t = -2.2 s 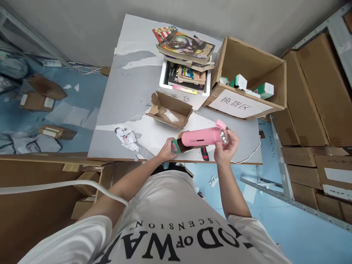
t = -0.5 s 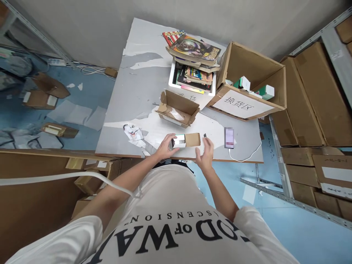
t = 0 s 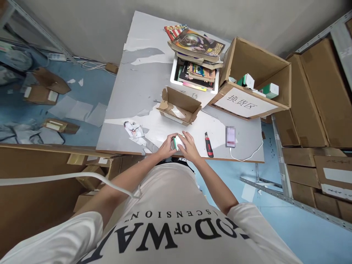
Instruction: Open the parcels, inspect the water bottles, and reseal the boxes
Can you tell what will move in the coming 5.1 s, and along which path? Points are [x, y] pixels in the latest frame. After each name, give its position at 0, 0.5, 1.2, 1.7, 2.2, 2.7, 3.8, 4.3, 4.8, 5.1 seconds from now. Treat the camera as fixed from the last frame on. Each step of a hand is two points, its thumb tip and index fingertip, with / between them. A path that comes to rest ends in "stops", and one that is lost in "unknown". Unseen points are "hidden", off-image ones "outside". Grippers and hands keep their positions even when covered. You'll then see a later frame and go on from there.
green and white product box: [178, 143] [179, 143] [175, 144] [173, 143] [308, 86] [284, 96] [257, 81] stops
opened cardboard shipping box: [179, 107] [179, 107] [179, 107] [179, 107] [179, 107] [179, 107] [179, 107] [181, 131] stops
left hand: [179, 149]/[177, 136] [179, 149]/[178, 136] [177, 150]/[175, 130] [174, 150]/[168, 126] [171, 146]/[165, 130] [164, 149]/[158, 138] [163, 116]/[161, 108] [166, 130]/[166, 129] [162, 133]/[162, 129] [163, 149]/[165, 143]
right hand: [179, 145]/[178, 135] [178, 144]/[179, 132] [172, 147]/[175, 132] [175, 147]/[174, 140] [338, 83]/outside [301, 82]/[314, 85] [188, 124]/[188, 118] [195, 132]/[193, 136] [198, 138]/[195, 137] [192, 154]/[193, 145]

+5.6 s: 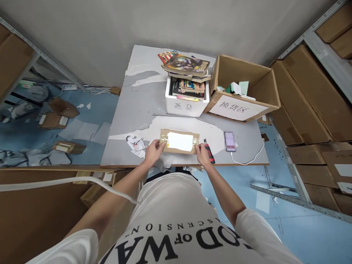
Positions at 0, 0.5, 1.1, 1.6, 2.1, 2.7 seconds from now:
red and black utility knife: [210, 152] [210, 152] [182, 143] [175, 146] [186, 147] [209, 150]
left hand: [164, 144]/[162, 142] [165, 147]/[162, 143] [167, 156]/[172, 151] stops
right hand: [196, 146]/[197, 149] [199, 147]/[199, 149] [191, 147]/[181, 140] [182, 149]/[171, 146] [194, 149]/[183, 146] [220, 153]/[204, 149]

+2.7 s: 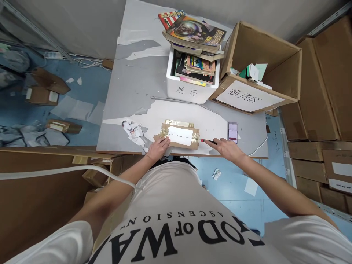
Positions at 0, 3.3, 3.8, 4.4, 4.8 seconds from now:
opened cardboard shipping box: [179, 135] [210, 181] hidden hidden hidden
right hand: [223, 147]/[206, 142] [219, 189]/[216, 190] [231, 143]/[237, 140] [227, 137]/[235, 133] [192, 143]/[193, 134]

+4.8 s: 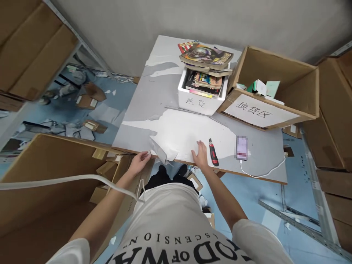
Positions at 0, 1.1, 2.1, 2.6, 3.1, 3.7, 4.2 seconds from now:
sealed cardboard parcel with white labels: hidden [81, 202] [119, 194] [122, 186] [113, 180] [102, 181] [55, 197]
curled white strip: hidden [117, 200] [117, 200] [116, 199] [117, 197] [98, 198] [59, 226]
left hand: [153, 157]/[150, 154] [89, 196]/[93, 196] unknown
right hand: [194, 151]/[197, 143] [91, 161]/[91, 161] [121, 194]/[122, 185] [126, 185]/[125, 174] [117, 171]/[118, 168] [106, 164]/[109, 172] [64, 168]/[69, 181]

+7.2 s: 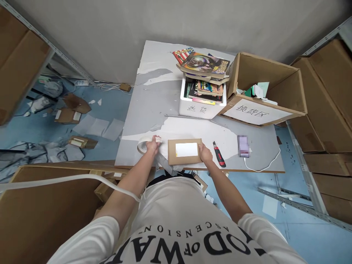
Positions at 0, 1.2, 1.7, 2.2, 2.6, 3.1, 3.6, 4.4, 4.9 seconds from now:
right hand: [199, 145]/[201, 144] [200, 145]/[200, 147] [201, 145]/[200, 145] [200, 164]/[198, 157] [200, 158]/[197, 156] [202, 150]/[198, 152] [204, 150]/[198, 151] [199, 158]/[198, 151] [201, 147]/[199, 150]

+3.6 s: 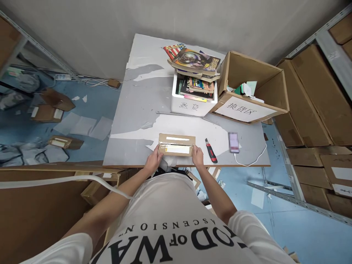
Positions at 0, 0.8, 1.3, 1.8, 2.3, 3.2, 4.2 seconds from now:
right hand: [195, 146]/[191, 148] [191, 154]/[190, 147] [193, 143]/[191, 147] unknown

